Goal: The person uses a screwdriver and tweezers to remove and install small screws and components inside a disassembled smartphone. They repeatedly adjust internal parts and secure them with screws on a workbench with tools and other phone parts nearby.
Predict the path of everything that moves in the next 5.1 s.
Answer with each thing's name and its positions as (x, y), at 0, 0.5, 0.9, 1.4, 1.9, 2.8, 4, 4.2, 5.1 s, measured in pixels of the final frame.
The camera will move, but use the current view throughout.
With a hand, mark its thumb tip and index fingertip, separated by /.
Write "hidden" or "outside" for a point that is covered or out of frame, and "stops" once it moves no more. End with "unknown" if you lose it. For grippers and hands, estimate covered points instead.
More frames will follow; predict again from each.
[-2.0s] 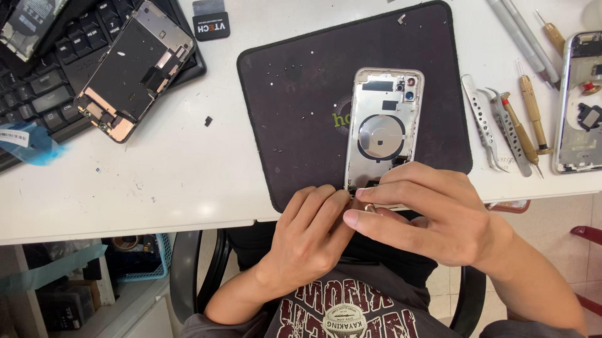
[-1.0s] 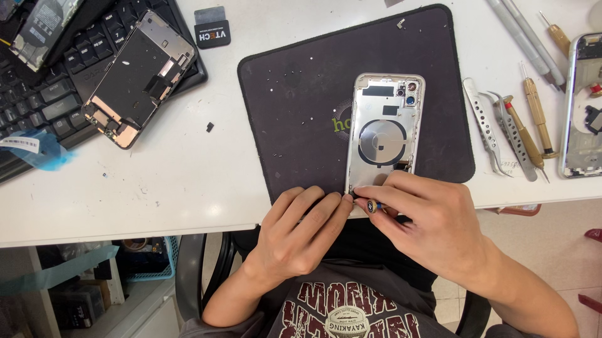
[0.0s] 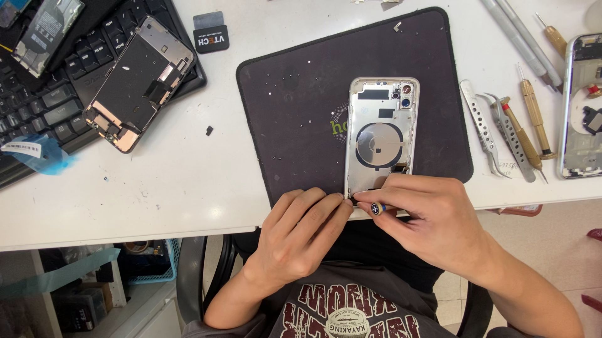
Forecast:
open silver phone housing: (381, 146) (382, 148) (384, 147) (380, 147) (380, 147) (376, 147) (376, 146) (375, 141) (372, 137)
screwdriver with blue ring: (381, 208) (380, 227) (383, 239) (385, 236) (387, 234) (393, 236) (390, 230) (453, 207) (584, 155)
left hand: (342, 212)/(347, 198) (335, 217)/(341, 198) (337, 218)/(345, 201) (340, 214)/(348, 197) (344, 211)/(345, 191) (339, 218)/(349, 196) (341, 216)/(348, 199) (339, 215)/(348, 198) (399, 228)/(349, 170)
right hand: (373, 211)/(361, 195) (370, 220)/(361, 198) (375, 218)/(368, 202) (374, 219)/(365, 203) (374, 217)/(364, 201) (380, 221)/(374, 203) (381, 225)/(369, 205) (432, 202)/(435, 173) (554, 140)/(573, 119)

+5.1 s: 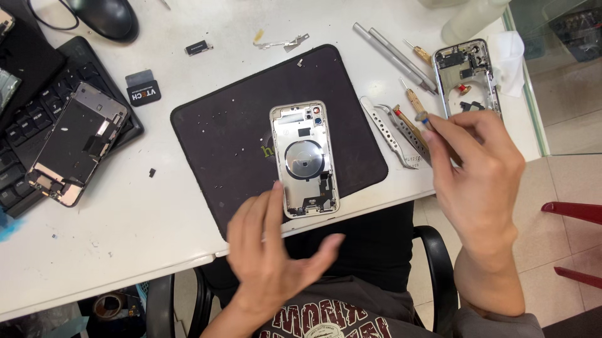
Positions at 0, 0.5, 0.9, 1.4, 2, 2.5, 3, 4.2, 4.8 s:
open silver phone housing: (305, 160) (311, 168) (298, 182) (307, 180) stops
screwdriver with blue ring: (440, 140) (430, 95) (419, 97) (419, 97) hidden hidden hidden hidden hidden
gold screwdriver with black ring: (419, 108) (419, 108) (419, 108) (366, 122) (288, 143) (219, 156) (226, 161) (232, 161) (246, 167)
left hand: (334, 232)/(276, 190) (330, 211)/(284, 167) (282, 228)/(274, 169) (212, 228)/(195, 207) (209, 209)/(190, 196) (207, 208)/(194, 198) (208, 210)/(196, 200) (216, 210)/(205, 204) (214, 211)/(201, 207)
right hand: (430, 133)/(434, 115) (425, 98)/(433, 82) (431, 129)/(433, 115) (448, 130)/(456, 127) (301, 124)/(297, 125) (217, 142)/(225, 145) (223, 158)/(229, 149) (232, 153)/(235, 147) (240, 180)/(223, 164)

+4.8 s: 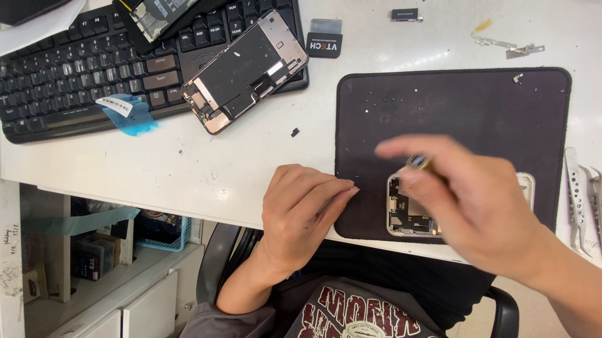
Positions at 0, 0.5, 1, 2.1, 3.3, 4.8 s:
gold screwdriver with black ring: (423, 167) (382, 202) (383, 197) (389, 210) stops
right hand: (403, 175)/(388, 147) (365, 202)/(363, 185) (363, 199)/(365, 188) (362, 203)/(363, 190) (361, 200)/(362, 188) (362, 198)/(357, 185)

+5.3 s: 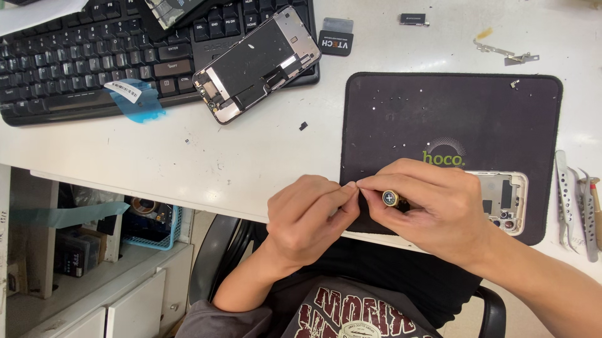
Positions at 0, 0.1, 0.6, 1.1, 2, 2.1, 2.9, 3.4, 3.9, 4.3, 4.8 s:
left hand: (353, 186)/(347, 188) (353, 187)/(348, 188) (354, 195)/(357, 183) (355, 190)/(355, 183) (354, 187)/(356, 179) (354, 186)/(356, 179) (355, 188)/(358, 177) (354, 187)/(356, 179) (353, 187)/(353, 181) stops

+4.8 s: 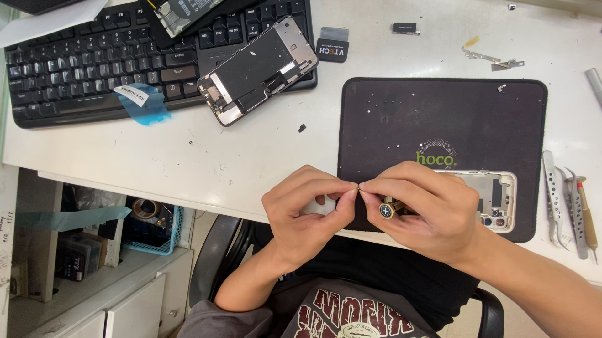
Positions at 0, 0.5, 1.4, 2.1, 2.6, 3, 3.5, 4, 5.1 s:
gold screwdriver with black ring: (392, 207) (395, 207) (429, 192) (485, 191) (409, 163) (405, 171) (405, 187) (356, 168) (336, 148)
left hand: (350, 190)/(350, 186) (349, 193)/(350, 184) (291, 180)/(289, 172) (314, 194)/(319, 182) (335, 181)/(339, 173) (372, 209)/(363, 185) (379, 205)/(367, 196) (322, 182)/(321, 174) (314, 170)/(303, 148)
right hand: (365, 192)/(367, 181) (365, 192)/(368, 179) (399, 164)/(401, 152) (545, 161)/(454, 166) (388, 176)/(410, 118) (390, 183)/(400, 128) (380, 202)/(398, 146) (337, 173)/(337, 144) (337, 154)/(326, 118)

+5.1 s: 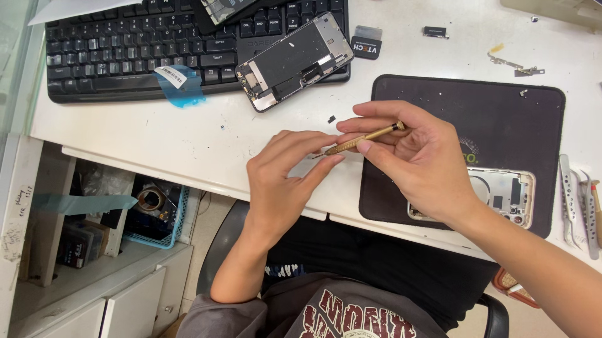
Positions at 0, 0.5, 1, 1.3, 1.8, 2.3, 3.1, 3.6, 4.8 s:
gold screwdriver with black ring: (363, 139) (333, 115) (302, 101) (304, 103) (333, 132) hidden hidden hidden hidden
left hand: (338, 160)/(331, 137) (312, 138)/(310, 126) (274, 123)/(290, 124) (275, 125)/(287, 124) (302, 144)/(312, 142) (305, 154)/(316, 152) (302, 155)/(308, 146) (302, 168)/(307, 159) (306, 163)/(312, 154)
right hand: (363, 144)/(356, 111) (347, 140)/(349, 95) (321, 122)/(317, 107) (330, 121)/(315, 93) (319, 150)/(313, 137) (321, 158)/(321, 155) (316, 163)/(312, 151) (314, 173)/(320, 160) (323, 170)/(322, 161)

